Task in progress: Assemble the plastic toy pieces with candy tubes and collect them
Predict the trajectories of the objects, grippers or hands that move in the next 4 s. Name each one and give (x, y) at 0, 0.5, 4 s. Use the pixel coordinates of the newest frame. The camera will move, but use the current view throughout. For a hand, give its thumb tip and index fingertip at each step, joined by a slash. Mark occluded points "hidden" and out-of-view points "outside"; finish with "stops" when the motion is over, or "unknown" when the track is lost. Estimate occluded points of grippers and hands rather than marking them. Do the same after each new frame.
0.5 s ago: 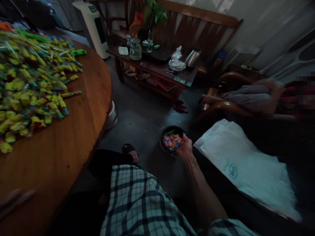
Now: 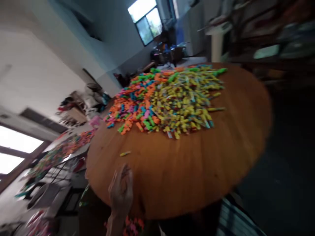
yellow candy tube: (125, 154) (126, 153) (144, 155)
left hand: (126, 174)/(125, 166) (120, 158)/(124, 155) unknown

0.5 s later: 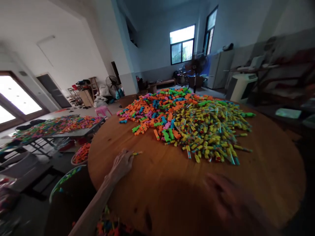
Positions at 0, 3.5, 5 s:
yellow candy tube: (137, 153) (156, 163) (148, 167)
right hand: (207, 187)/(203, 177) (162, 167)/(159, 169) (155, 162)/(156, 164)

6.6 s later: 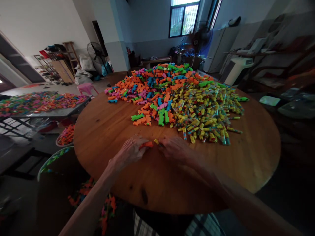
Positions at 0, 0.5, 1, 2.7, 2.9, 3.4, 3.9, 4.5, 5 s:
orange plastic toy: (140, 121) (140, 121) (140, 121) (137, 130) (143, 142) (147, 141) (148, 143) stops
yellow candy tube: hidden hidden hidden (173, 140) (166, 142) (156, 140) hidden hidden hidden
left hand: (146, 146)/(150, 146) (146, 145)/(150, 145) (146, 145)/(151, 144) (134, 133)/(134, 133) (138, 143)/(139, 146) (144, 144)/(146, 141) (146, 146)/(147, 146) stops
right hand: (162, 148)/(162, 147) (161, 146)/(155, 145) (161, 149)/(157, 147) (178, 146)/(178, 149) (173, 145)/(172, 149) (158, 143)/(155, 144) (161, 145)/(156, 145) (162, 147)/(155, 145) (162, 150)/(157, 150)

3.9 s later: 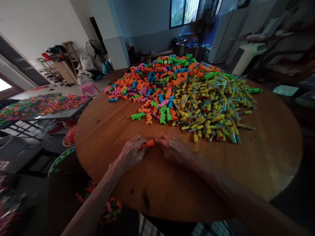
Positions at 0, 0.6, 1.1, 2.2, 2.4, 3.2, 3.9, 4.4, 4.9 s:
orange plastic toy: (149, 144) (150, 143) (151, 144) (88, 163) stops
orange plastic toy: (149, 119) (149, 119) (149, 119) (161, 134) (163, 137) (166, 146) (164, 149) stops
yellow candy tube: hidden hidden hidden hidden hidden hidden (173, 147) (169, 145) (166, 143)
left hand: (147, 146)/(148, 146) (147, 145)/(149, 146) (147, 146)/(148, 146) (122, 154)/(120, 148) (149, 148)/(147, 148) (163, 148)/(163, 148) (162, 151)/(163, 151) (162, 151)/(163, 151) (158, 152)/(159, 151)

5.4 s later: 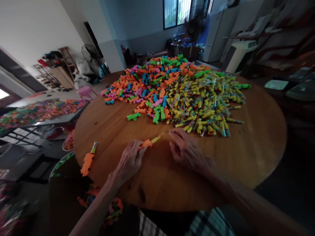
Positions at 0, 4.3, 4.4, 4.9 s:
orange plastic toy: (146, 144) (103, 153) stops
yellow candy tube: (156, 139) (109, 139) stops
green plastic toy: (133, 117) (151, 145) (154, 144) (157, 150)
yellow candy tube: hidden (175, 130) (176, 128) (171, 149)
left hand: (144, 148)/(144, 148) (151, 149)/(151, 140) (152, 149)/(153, 138) (152, 151)/(157, 149)
right hand: (172, 142)/(167, 136) (181, 138)/(173, 135) (180, 139)/(175, 137) (179, 153)/(173, 153)

